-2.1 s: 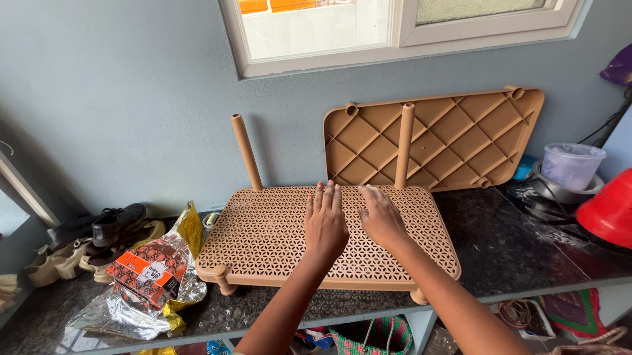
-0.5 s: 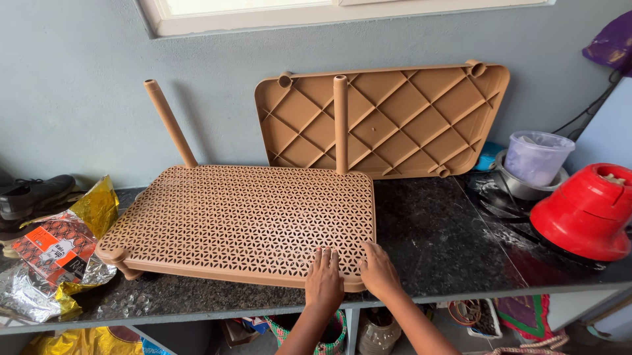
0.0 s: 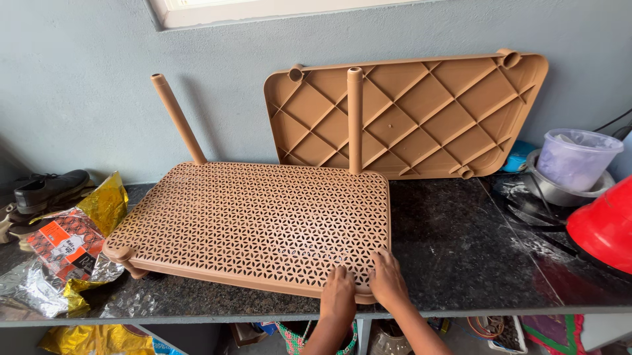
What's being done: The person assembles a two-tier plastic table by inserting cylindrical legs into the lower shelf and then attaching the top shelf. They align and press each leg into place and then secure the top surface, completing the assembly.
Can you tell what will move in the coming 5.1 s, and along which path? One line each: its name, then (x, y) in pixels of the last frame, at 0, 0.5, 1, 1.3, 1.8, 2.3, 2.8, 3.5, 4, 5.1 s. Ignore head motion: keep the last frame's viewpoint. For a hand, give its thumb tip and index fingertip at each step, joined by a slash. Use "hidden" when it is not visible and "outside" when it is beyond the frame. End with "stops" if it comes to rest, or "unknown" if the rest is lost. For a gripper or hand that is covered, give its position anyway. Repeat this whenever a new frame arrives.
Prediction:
tan perforated plastic shelf with legs: (259, 221) (260, 228) (253, 238) (258, 248) (247, 253) (242, 271) (233, 306) (258, 340) outside outside
left hand: (344, 293)/(347, 277) (338, 311)/(343, 302) (367, 343)/(356, 296) (360, 345)/(348, 305) outside/(329, 312) outside/(307, 331) outside outside outside outside
right hand: (371, 273)/(375, 255) (375, 269)/(391, 257) (362, 290)/(357, 291) (367, 303)/(362, 310) (360, 304)/(344, 282) (350, 322)/(337, 296) outside/(350, 336) outside outside outside

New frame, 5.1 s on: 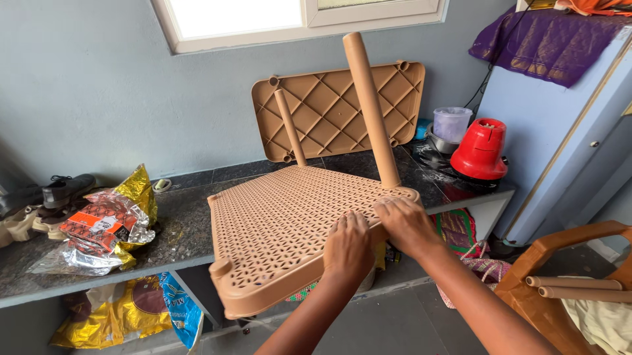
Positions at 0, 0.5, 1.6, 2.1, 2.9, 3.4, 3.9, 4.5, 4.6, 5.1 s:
tan perforated plastic shelf with legs: (301, 214) (301, 207) (293, 198) (296, 192) (295, 192) (284, 184) (270, 181) (271, 178) (270, 175) (270, 168)
left hand: (362, 243)/(354, 215) (360, 235)/(367, 210) (359, 240)/(363, 211) (316, 247)/(330, 217) (287, 277)/(309, 224) (276, 245)/(238, 203) (241, 225)/(222, 220) (212, 217)/(209, 216) (208, 214)/(204, 213) (182, 214)/(183, 213)
right hand: (392, 217)/(381, 208) (414, 210)/(400, 196) (389, 221)/(377, 206) (362, 199)/(374, 182) (328, 207)/(337, 196) (308, 198)/(321, 190) (283, 192)/(290, 185) (258, 144)/(264, 134) (252, 138)/(260, 127) (215, 139)/(224, 130)

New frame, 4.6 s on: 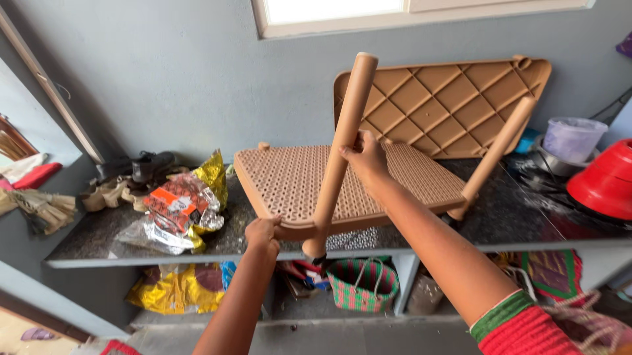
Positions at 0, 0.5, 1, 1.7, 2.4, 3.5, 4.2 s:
tan perforated plastic shelf with legs: (348, 184) (346, 176) (351, 170) (356, 170) stops
left hand: (278, 215)/(274, 212) (252, 208)/(253, 207) (253, 200)/(253, 199) (279, 129)/(269, 117) (275, 142)/(260, 120) (337, 149)/(336, 129) (456, 161)/(459, 130)
right hand: (341, 147)/(348, 135) (299, 142)/(308, 133) (277, 148)/(285, 140) (279, 157)/(282, 150) (276, 158)/(279, 151) (351, 162)/(358, 138) (464, 174)/(483, 145)

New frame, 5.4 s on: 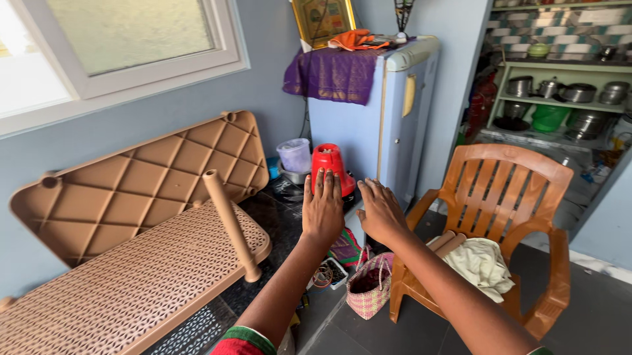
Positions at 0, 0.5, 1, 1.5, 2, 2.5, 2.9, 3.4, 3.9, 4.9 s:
tan cylindrical plastic leg: (438, 242) (438, 242) (438, 242) (438, 242) (438, 242) (438, 242) (436, 242) (440, 228) (448, 205) (452, 176)
left hand: (338, 204)/(333, 173) (386, 197)/(382, 171) (421, 202)/(420, 176) (430, 220)/(430, 199) (426, 243)/(426, 226) (414, 275)/(410, 255) (406, 277)/(409, 258) (425, 249)/(426, 239) (448, 209)/(445, 195) (452, 161)/(442, 145)
right hand: (359, 211)/(362, 181) (401, 199)/(403, 176) (432, 206)/(434, 186) (443, 224)/(446, 207) (438, 247)/(439, 232) (432, 268)/(431, 255) (431, 275)/(426, 259) (430, 259)/(435, 241) (432, 227)/(438, 217) (430, 194)/(438, 181)

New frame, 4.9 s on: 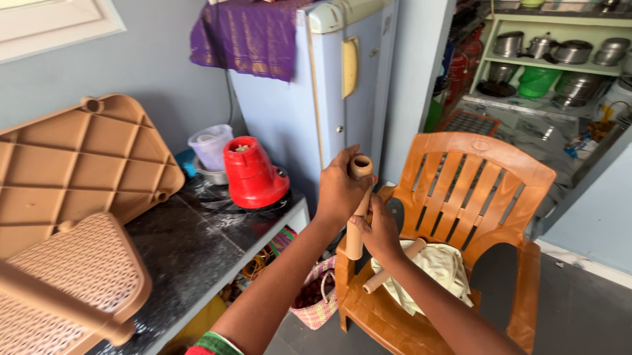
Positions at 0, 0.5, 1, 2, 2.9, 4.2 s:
tan cylindrical plastic leg: (357, 209) (297, 207) (215, 207) (104, 192) (35, 168) (44, 185)
left hand: (370, 176)/(357, 148) (303, 175)/(283, 150) (199, 173)/(180, 150) (42, 155)/(19, 130) outside (4, 151)/outside
right hand: (350, 217)/(363, 196) (283, 217)/(296, 197) (200, 222)/(209, 197) (81, 210)/(97, 182) (22, 181)/(28, 156) (43, 190)/(45, 174)

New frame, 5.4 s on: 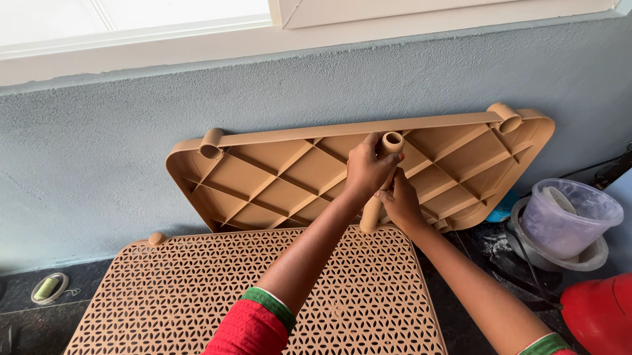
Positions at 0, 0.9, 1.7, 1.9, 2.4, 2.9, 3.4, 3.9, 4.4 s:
left hand: (401, 154)/(387, 133) (395, 150)/(384, 132) (409, 140)/(403, 134) (408, 135)/(399, 120) (399, 143)/(389, 141) (393, 140)/(382, 139) (398, 145)/(384, 139) (398, 152)/(389, 141) (400, 129)/(385, 127)
right hand: (375, 192)/(385, 176) (372, 173)/(383, 157) (371, 153)/(370, 147) (364, 162)/(367, 152) (362, 167)/(369, 156) (371, 164)/(369, 158) (365, 171)/(367, 161) (360, 172)/(372, 162) (366, 160)/(363, 153)

